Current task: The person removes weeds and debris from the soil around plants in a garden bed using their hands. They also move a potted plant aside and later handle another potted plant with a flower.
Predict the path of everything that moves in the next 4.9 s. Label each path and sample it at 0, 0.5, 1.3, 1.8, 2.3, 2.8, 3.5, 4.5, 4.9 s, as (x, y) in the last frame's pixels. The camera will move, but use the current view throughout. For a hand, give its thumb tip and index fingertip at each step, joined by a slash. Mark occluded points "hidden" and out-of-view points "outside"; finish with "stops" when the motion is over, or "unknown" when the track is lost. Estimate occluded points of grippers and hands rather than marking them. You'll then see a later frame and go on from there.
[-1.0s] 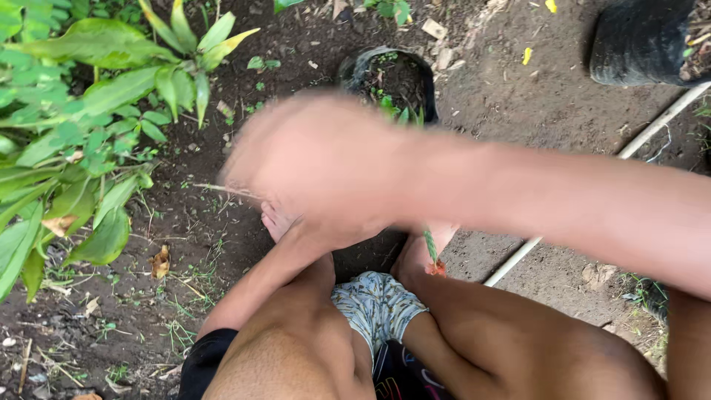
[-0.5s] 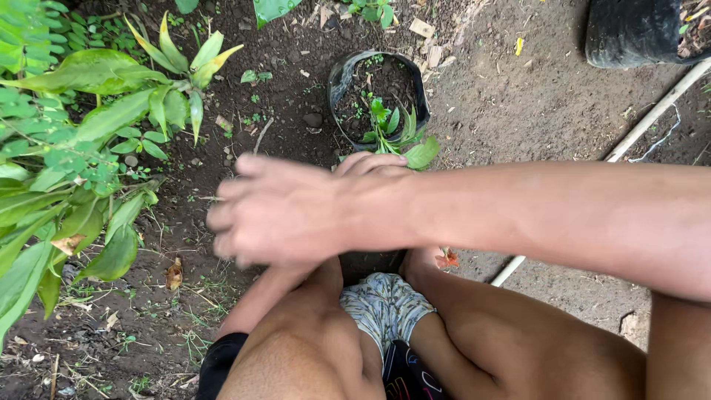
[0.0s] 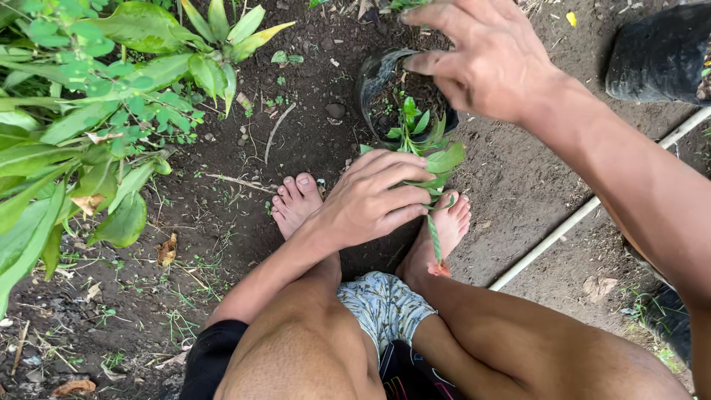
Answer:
potted plant with orange flower: (422, 153) (423, 150) (416, 109) (407, 87) (411, 74) (422, 58) (420, 61) (411, 61) (410, 64)
left hand: (423, 212)/(424, 197) (421, 213)/(423, 198) (407, 125)/(396, 107) (391, 75)/(382, 54) (419, 140)/(391, 55) (409, 84)/(407, 43) (418, 72)/(405, 32) (415, 70)/(396, 28) (414, 71)/(396, 30)
right hand: (441, 73)/(417, 68) (425, 64)/(418, 62) (492, 18)/(496, 10) (435, 165)/(437, 154) (438, 125)/(428, 113) (445, 111)/(423, 105) (418, 114)/(427, 86) (433, 108)/(437, 92) (439, 122)/(436, 103)

